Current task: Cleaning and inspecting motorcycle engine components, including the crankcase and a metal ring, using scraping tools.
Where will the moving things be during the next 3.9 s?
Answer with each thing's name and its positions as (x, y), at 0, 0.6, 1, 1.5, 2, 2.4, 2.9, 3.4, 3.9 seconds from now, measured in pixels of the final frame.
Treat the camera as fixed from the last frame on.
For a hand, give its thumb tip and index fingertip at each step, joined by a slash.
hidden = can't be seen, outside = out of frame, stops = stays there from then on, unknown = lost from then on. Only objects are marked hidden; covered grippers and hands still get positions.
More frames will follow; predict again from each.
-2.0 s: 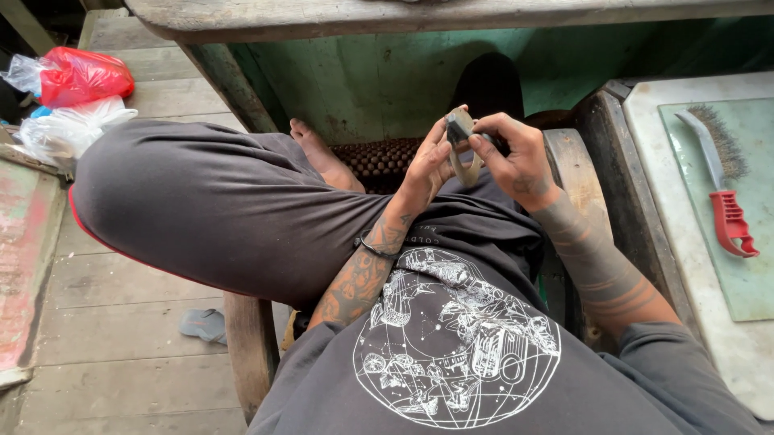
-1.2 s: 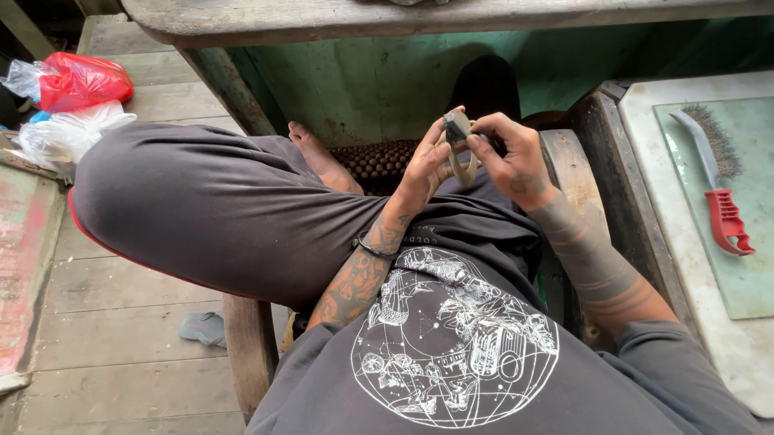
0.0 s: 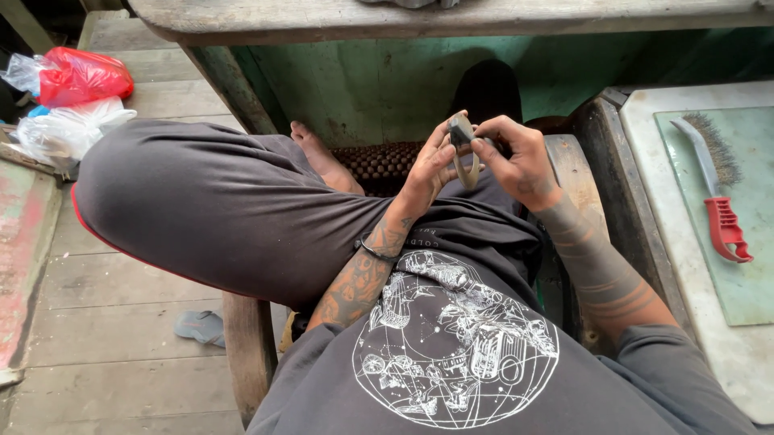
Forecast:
small dark scraping tool: (461, 129) (469, 123) (465, 125) (474, 120) (473, 119) (469, 119) (471, 118) (471, 121) (466, 126)
right hand: (473, 137)/(473, 134) (482, 130)/(480, 129) (481, 132)/(479, 131) (488, 128)/(486, 127) (487, 130)/(484, 128) (482, 129)/(481, 129) (483, 129)/(482, 127) (483, 130)/(481, 128) (479, 134)/(476, 133)

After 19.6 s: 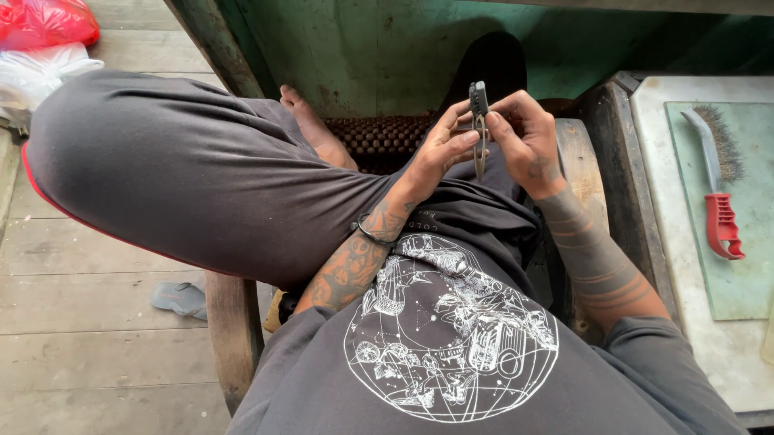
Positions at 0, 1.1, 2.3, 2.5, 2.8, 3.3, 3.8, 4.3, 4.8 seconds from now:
left hand: (474, 133)/(484, 99) (473, 130)/(482, 96) (467, 123)/(477, 91) stops

